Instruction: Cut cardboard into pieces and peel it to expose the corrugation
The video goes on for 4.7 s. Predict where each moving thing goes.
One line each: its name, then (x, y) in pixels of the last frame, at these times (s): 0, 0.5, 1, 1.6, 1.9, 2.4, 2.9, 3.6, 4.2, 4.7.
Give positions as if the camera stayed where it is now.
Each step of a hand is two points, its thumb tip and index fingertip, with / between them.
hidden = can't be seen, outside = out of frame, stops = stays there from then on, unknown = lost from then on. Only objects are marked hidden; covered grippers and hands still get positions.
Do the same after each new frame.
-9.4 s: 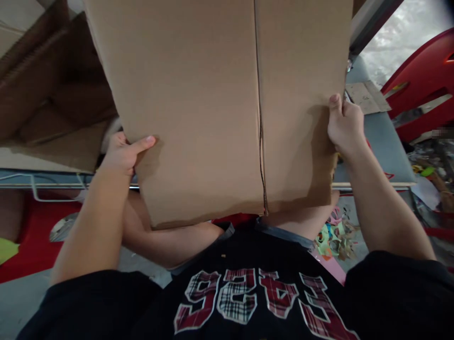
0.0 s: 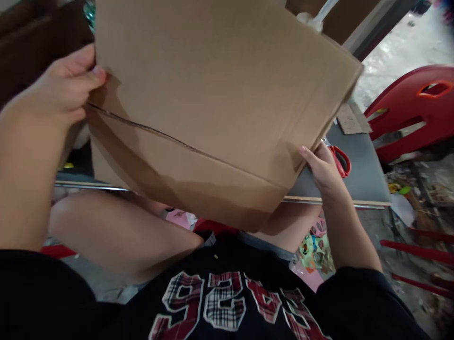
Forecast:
large creased cardboard sheet: (213, 104) (274, 93) (258, 97) (200, 78) (198, 84) (200, 87) (204, 94) (176, 85) (176, 84) (173, 89)
scissors with red and yellow handles: (339, 159) (339, 159) (339, 159) (339, 159) (339, 159) (339, 159) (317, 148) (290, 172) (257, 200) (252, 198)
red utility knife: (336, 156) (336, 156) (336, 156) (336, 156) (333, 156) (355, 154) (349, 156) stops
left hand: (110, 82)/(121, 47) (139, 115)/(108, 93) (161, 122)/(152, 116) (152, 129)/(138, 120) (160, 133)/(143, 117) (153, 133)/(137, 127) (160, 139)/(146, 134) (140, 132)/(126, 124) (140, 129)/(135, 124) (143, 130)/(136, 124)
right hand: (298, 149)/(302, 139) (328, 162)/(335, 164) (312, 168)/(300, 157) (329, 151)/(327, 152) (334, 166)/(340, 164) (358, 169)/(365, 165) (319, 162)/(336, 156) unknown

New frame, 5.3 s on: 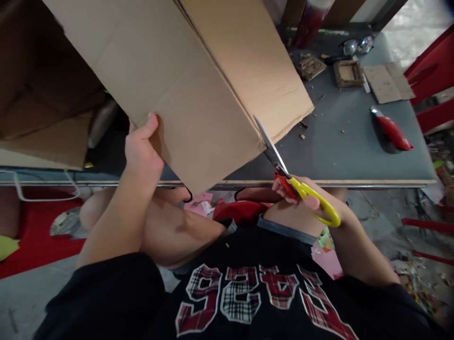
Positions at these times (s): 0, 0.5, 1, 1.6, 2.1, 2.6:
large creased cardboard sheet: (184, 71) (181, 72) (184, 71) (198, 78) (203, 80) (206, 70)
scissors with red and yellow handles: (288, 178) (285, 177) (283, 177) (281, 168) (307, 188) (359, 135)
left hand: (156, 120)/(143, 109) (157, 119)/(144, 110) (159, 117)/(149, 110) (174, 125)/(162, 116) (165, 126)/(151, 106) (165, 121)/(149, 111)
right hand: (318, 205)/(278, 195) (293, 188)/(282, 197) (274, 185)/(288, 201) (281, 171)/(276, 189) (327, 189)/(298, 209) (344, 129)/(363, 144)

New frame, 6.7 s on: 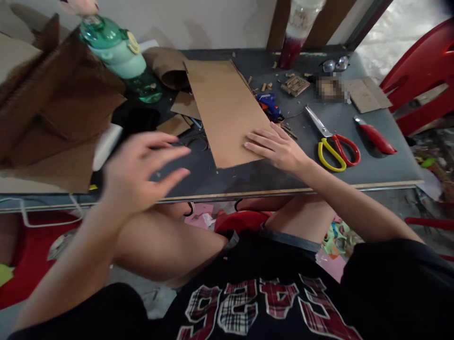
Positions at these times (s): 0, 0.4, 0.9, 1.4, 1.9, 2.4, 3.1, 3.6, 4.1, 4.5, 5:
long rectangular cardboard strip: (227, 110) (228, 108) (226, 111) (221, 117) (235, 96) (244, 109) (221, 99) (190, 121) (240, 101) (237, 102) (232, 97)
right hand: (261, 155)/(242, 147) (262, 169)/(254, 149) (263, 165)/(258, 157) (263, 159)/(269, 150) (276, 147)/(268, 134) (285, 156)/(266, 147) (333, 124)/(353, 85) (262, 133)/(259, 113) (254, 140)/(259, 122) (251, 152)/(246, 137) (242, 154)/(241, 157)

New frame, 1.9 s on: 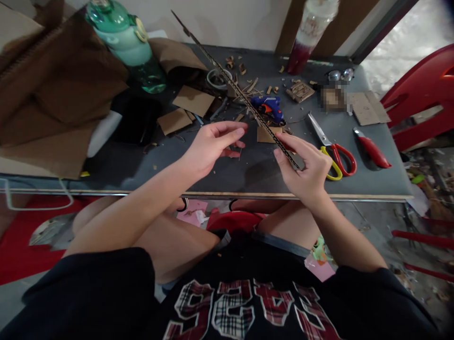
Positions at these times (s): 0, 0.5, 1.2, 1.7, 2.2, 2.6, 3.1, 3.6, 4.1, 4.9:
long rectangular cardboard strip: (241, 96) (249, 111) (227, 98) (194, 118) (245, 102) (243, 103) (237, 97) (234, 89) (237, 90) (231, 98)
left hand: (247, 130)/(248, 129) (217, 109)/(217, 118) (89, 76)/(78, 67) (171, 168)/(168, 157) (238, 169)/(242, 165) (240, 163)/(242, 160) (233, 153)/(237, 146) (226, 146)/(230, 145) (233, 150)/(235, 145) (234, 153)/(235, 154)
right hand: (277, 151)/(270, 138) (285, 161)/(268, 151) (335, 134)/(358, 98) (264, 136)/(263, 116) (255, 142)/(262, 125) (252, 154)/(248, 139) (242, 154)/(241, 158) (244, 148)/(241, 155) (244, 145)/(242, 153) (238, 154)/(237, 160)

